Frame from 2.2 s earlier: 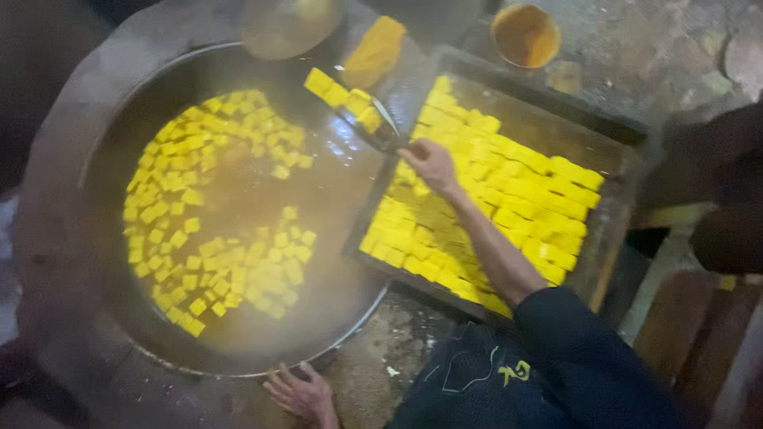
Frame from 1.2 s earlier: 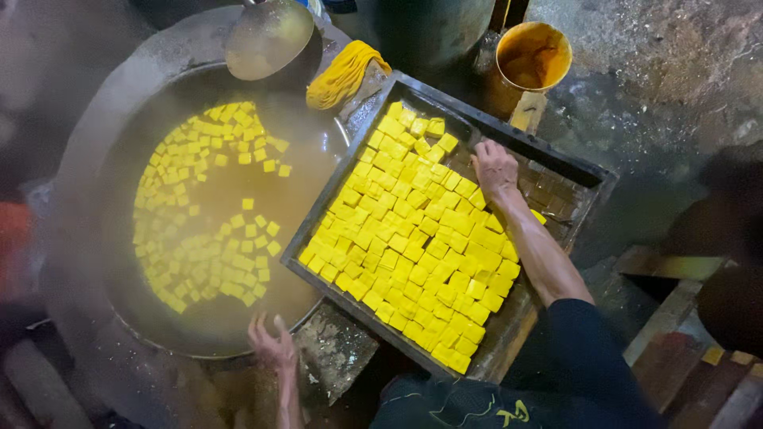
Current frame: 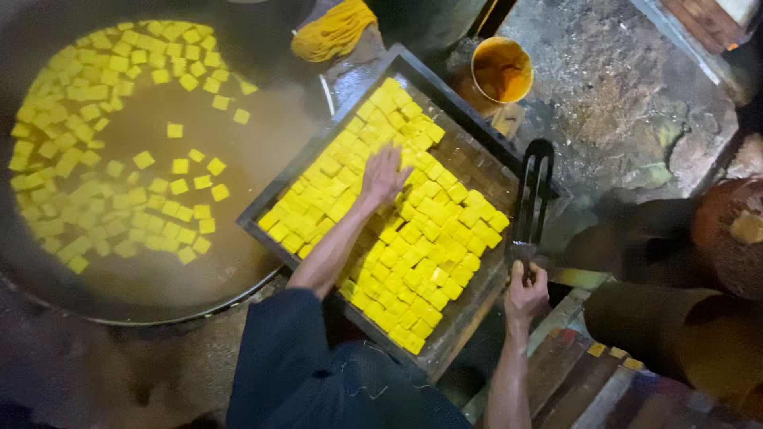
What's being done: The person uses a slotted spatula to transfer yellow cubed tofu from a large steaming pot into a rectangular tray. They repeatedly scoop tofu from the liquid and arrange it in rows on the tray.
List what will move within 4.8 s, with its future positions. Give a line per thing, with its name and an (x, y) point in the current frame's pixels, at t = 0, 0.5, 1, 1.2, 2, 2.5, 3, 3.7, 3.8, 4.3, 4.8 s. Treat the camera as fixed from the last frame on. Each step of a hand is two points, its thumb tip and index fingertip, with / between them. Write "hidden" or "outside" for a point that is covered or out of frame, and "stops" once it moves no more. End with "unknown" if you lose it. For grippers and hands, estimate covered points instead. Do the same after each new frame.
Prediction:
slotted metal spatula: (531, 214) (258, 131) (235, 115) (217, 95) (224, 106) (480, 203) (477, 186) (506, 172) (455, 160) (233, 150) (186, 166)
scoop of yellow tofu cubes: hidden hidden hidden (196, 65) (195, 66) (462, 173) (457, 178) hidden hidden hidden hidden
left hand: (408, 171)/(396, 147) (178, 279)/(151, 272) (171, 283)/(155, 280) (176, 285)/(161, 282) (184, 285)/(171, 284) (221, 235)/(212, 227) (408, 179)/(407, 166) (401, 240)/(402, 222) (341, 244)/(332, 232) (167, 291)/(144, 287) (170, 292)/(148, 289)
right hand: (517, 263)/(523, 264) (287, 155)/(295, 155) (248, 128)/(267, 130) (221, 113)/(240, 108) (261, 139)/(271, 134) (496, 231)/(508, 228) (496, 231)/(505, 227) (497, 231)/(499, 228) (457, 215)/(457, 214) (254, 148)/(270, 141) (202, 168)/(217, 165)

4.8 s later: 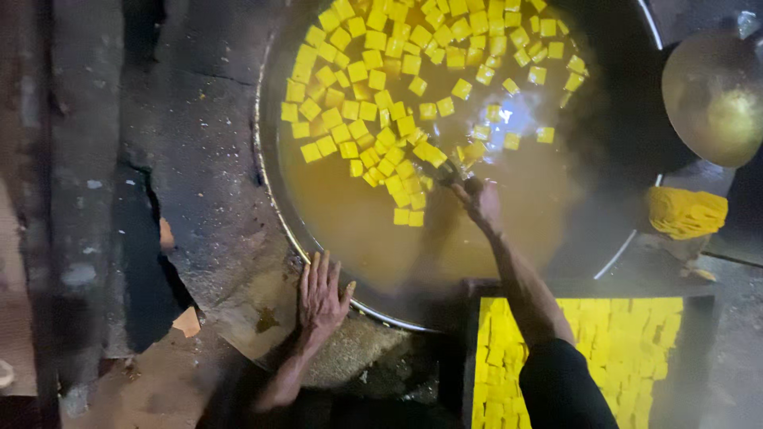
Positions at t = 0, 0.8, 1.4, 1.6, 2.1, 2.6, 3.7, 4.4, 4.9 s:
slotted metal spatula: (441, 169) (649, 382) outside outside outside outside (493, 197) (473, 80) (453, 152)
scoop of yellow tofu cubes: (423, 148) (629, 322) outside outside (637, 419) outside hidden hidden hidden
scoop of yellow tofu cubes: hidden hidden hidden hidden hidden hidden hidden (482, 42) (454, 140)
left hand: (351, 285)/(335, 261) (373, 260)/(362, 247) (585, 373)/(594, 363) (652, 415)/(664, 407) (651, 397)/(651, 393) outside (362, 286)/(348, 264) (362, 286)/(348, 265) (368, 285)/(354, 264)
right hand: (456, 189)/(463, 193) (645, 426)/(644, 423) outside outside outside outside (508, 233)/(508, 243) (467, 104)/(473, 117) (453, 184)/(451, 195)

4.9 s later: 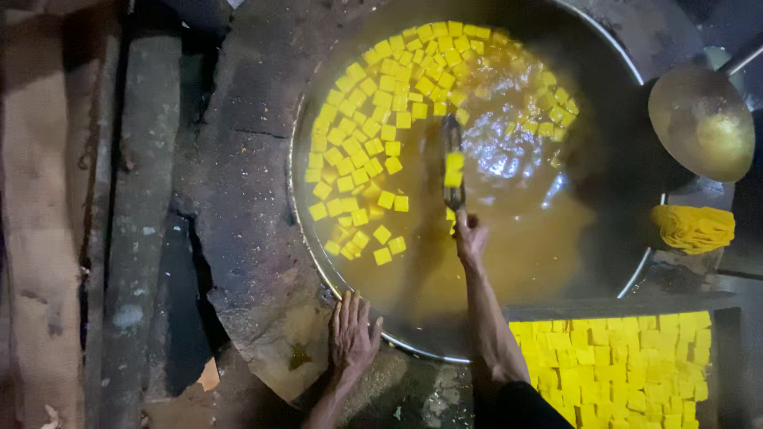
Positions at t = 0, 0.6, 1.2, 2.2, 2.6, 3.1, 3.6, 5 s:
slotted metal spatula: (454, 181) (405, 112) (656, 367) outside outside outside outside (400, 111)
scoop of yellow tofu cubes: (454, 169) (400, 82) (665, 339) (695, 391) (689, 386) hidden hidden hidden
left hand: (378, 320)/(363, 300) (377, 318)/(365, 299) (396, 303)/(384, 288) (679, 428)/(691, 424) (666, 425)/(676, 421) outside outside (356, 287)/(345, 271)
right hand: (457, 212)/(456, 223) (408, 143)/(411, 145) (649, 412)/(650, 412) outside outside outside outside (418, 138)/(421, 143)

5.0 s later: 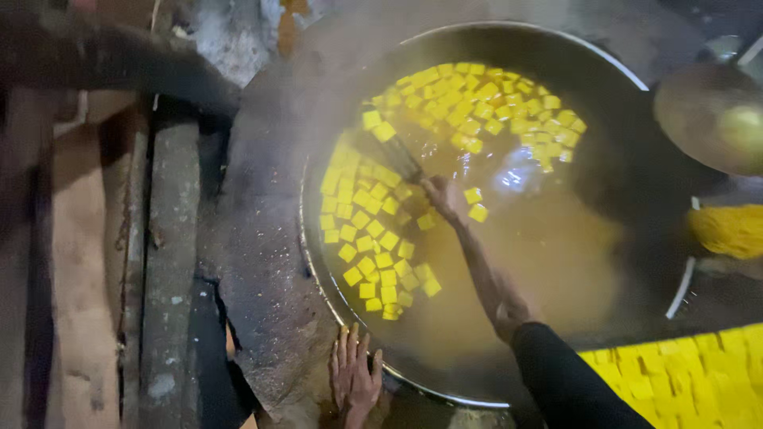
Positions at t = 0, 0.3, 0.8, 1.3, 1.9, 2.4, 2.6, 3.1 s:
slotted metal spatula: (403, 160) (490, 206) outside outside outside hidden hidden hidden
rectangular wooden tray: (680, 381) (680, 381) (680, 381) (680, 381) (597, 385) (636, 414) (623, 404) (588, 410)
scoop of yellow tofu cubes: (378, 125) (462, 149) outside outside hidden hidden hidden hidden
left hand: (375, 353)/(362, 335) (377, 342)/(364, 323) (444, 368)/(429, 351) outside outside outside outside outside
right hand: (425, 185)/(430, 188) (524, 259)/(520, 259) outside outside outside outside outside outside

